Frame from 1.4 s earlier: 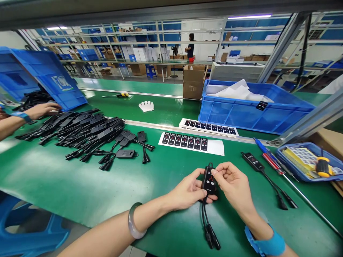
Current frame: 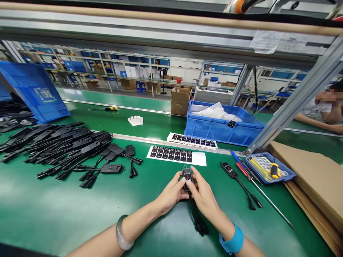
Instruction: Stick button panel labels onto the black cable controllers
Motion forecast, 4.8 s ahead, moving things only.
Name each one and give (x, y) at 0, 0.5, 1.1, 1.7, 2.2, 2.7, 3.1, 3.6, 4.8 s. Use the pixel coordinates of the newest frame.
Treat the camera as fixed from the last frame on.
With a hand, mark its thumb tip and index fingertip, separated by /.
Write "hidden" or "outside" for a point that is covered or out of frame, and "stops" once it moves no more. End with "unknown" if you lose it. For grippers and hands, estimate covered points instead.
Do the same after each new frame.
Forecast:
black cable controller: (187, 178) (228, 170) (233, 168) stops
black button panel label: (187, 178) (210, 173) (233, 168) stops
black cable controller: (116, 149) (116, 149) (116, 149) (116, 149) (120, 145) (184, 182) (189, 186) (191, 189) (193, 196)
black button panel label: (189, 156) (189, 156) (189, 156) (200, 164) (193, 175) (196, 181) (193, 186) (203, 182) (207, 194)
black controller front cover: (116, 149) (116, 149) (116, 149) (116, 149) (145, 163) (184, 182) (188, 185) (191, 189) (193, 196)
left hand: (188, 178)/(191, 174) (178, 176)/(176, 162) (178, 177)/(176, 163) (151, 154)/(148, 147) (131, 148)/(124, 136) (194, 197)/(186, 180) (194, 194)/(192, 182) (194, 201)/(194, 184) (196, 206)/(202, 193)
right hand: (189, 182)/(188, 170) (226, 175)/(226, 163) (201, 158)/(198, 154) (207, 163)/(208, 163) (201, 175)/(201, 174) (202, 174)/(202, 177) (197, 175)/(199, 179) (208, 172)/(209, 175) (208, 176)/(207, 183)

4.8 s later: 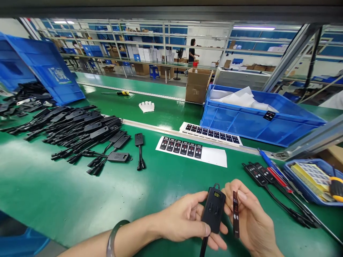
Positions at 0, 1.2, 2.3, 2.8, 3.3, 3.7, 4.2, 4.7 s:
black cable controller: (213, 210) (213, 213) (215, 216) (214, 215) (213, 213) (214, 214) (208, 199) (198, 180)
black button panel label: (236, 214) (236, 218) (239, 223) (237, 222) (236, 220) (236, 220) (230, 214) (189, 218)
black controller front cover: (213, 210) (213, 213) (215, 216) (214, 215) (213, 213) (214, 214) (208, 199) (198, 180)
left hand: (220, 231)/(227, 209) (217, 238)/(229, 217) (221, 246)/(230, 221) (219, 243)/(229, 219) (214, 241)/(227, 218) (215, 241)/(229, 217) (213, 218)/(217, 197) (207, 192)/(200, 175)
right hand: (237, 188)/(235, 196) (240, 194)/(236, 199) (242, 197)/(238, 204) (240, 194)/(237, 202) (238, 193)/(236, 200) (240, 193)/(236, 201) (236, 193)/(231, 198) (185, 212)/(191, 211)

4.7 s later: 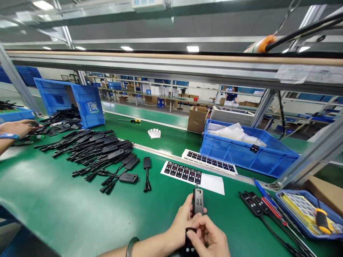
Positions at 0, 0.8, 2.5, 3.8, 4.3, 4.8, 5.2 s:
black cable controller: (198, 202) (196, 204) (204, 211) (210, 229) (212, 232) stops
black button panel label: (190, 242) hidden (174, 228) (177, 243) stops
black controller front cover: (198, 202) (195, 203) (190, 211) (197, 220) (198, 221) stops
left hand: (206, 214)/(200, 199) (196, 218)/(197, 184) (202, 208)/(207, 209) (209, 225)/(215, 220) (209, 227)/(218, 224) (210, 230)/(218, 227) (211, 231)/(217, 227)
right hand: (187, 231)/(192, 233) (192, 227)/(192, 200) (216, 215)/(212, 219) (219, 220)/(214, 221) (220, 218)/(223, 217) (218, 217)/(223, 220) (217, 219)/(222, 221)

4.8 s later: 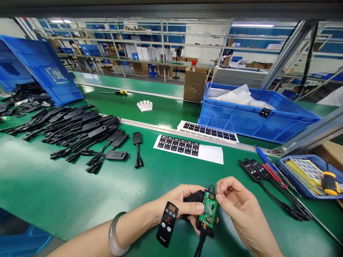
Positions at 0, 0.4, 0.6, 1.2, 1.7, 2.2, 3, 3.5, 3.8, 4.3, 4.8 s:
black cable controller: (208, 211) (209, 210) (210, 213) (212, 217) (211, 217) (211, 219) stops
black button panel label: (167, 224) (168, 225) (170, 228) (170, 231) stops
black controller front cover: (193, 199) (194, 199) (195, 201) (196, 205) stops
left hand: (206, 208)/(215, 201) (207, 209)/(215, 201) (208, 212)/(213, 201) (207, 217)/(211, 202) (207, 217)/(211, 202) (208, 219)/(211, 203) stops
right hand: (217, 193)/(222, 195) (214, 194)/(220, 196) (212, 193)/(217, 197) (212, 198)/(217, 196) (214, 199)/(218, 197) (212, 199)/(219, 200) (214, 203)/(220, 202) (217, 205)/(220, 201) (217, 206)/(221, 202) (216, 204)/(221, 203) (210, 199)/(218, 202)

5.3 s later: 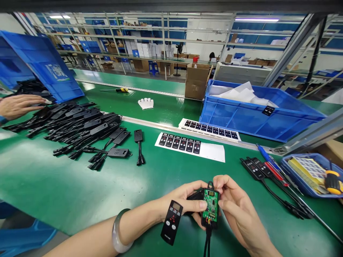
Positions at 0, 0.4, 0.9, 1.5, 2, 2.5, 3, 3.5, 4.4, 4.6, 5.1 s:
black cable controller: (210, 207) (209, 205) (205, 194) (206, 193) (197, 182) (201, 184) (202, 189) (198, 182) (202, 185) (207, 192) (208, 195)
black button panel label: (172, 222) (172, 219) (174, 213) (169, 209) (172, 206) (179, 222) (182, 224) (181, 220) (219, 184) (213, 194) (210, 195)
black controller front cover: (196, 197) (194, 196) (192, 194) (198, 195) (209, 186) (209, 184) (202, 188) (198, 182) (202, 185) (205, 191) (208, 195)
left hand: (208, 206)/(215, 193) (207, 200)/(215, 192) (206, 194)/(209, 183) (188, 207)/(210, 176) (198, 198)/(203, 175) (211, 204)/(209, 176) (212, 204)/(213, 179) (212, 200)/(208, 182) (213, 199)/(208, 179) (215, 213)/(213, 185) (216, 215)/(215, 186)
right hand: (217, 198)/(219, 192) (215, 194)/(216, 189) (206, 193)/(204, 188) (194, 205)/(196, 183) (216, 187)/(211, 173) (214, 181)/(213, 173) (213, 180)/(207, 174) (202, 195)/(199, 188) (232, 179)/(229, 181) (219, 180)/(220, 184) (214, 182)/(216, 185)

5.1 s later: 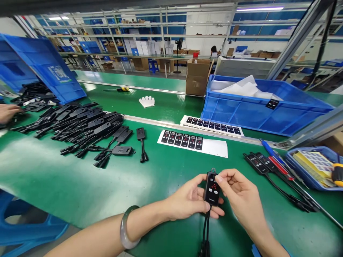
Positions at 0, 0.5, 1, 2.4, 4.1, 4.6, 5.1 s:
black cable controller: (211, 189) (211, 189) (212, 189) (203, 181) (247, 166) stops
black button panel label: (213, 189) (214, 189) (214, 189) (203, 180) (247, 166) stops
black controller front cover: (211, 189) (211, 190) (212, 189) (204, 181) hidden hidden hidden
black cable controller: (141, 133) (141, 133) (141, 133) (141, 133) (137, 145) (165, 136) (206, 182)
black button panel label: (199, 143) (199, 143) (199, 143) (199, 143) hidden (217, 172) (226, 179)
left hand: (219, 208)/(218, 181) (220, 205)/(218, 180) (221, 208)/(218, 185) (208, 179)/(210, 174) (141, 137)/(137, 125) (169, 142)/(167, 137) (212, 195)/(210, 177)
right hand: (217, 176)/(219, 180) (217, 177)/(220, 181) (217, 175)/(221, 173) (207, 185)/(207, 163) unknown

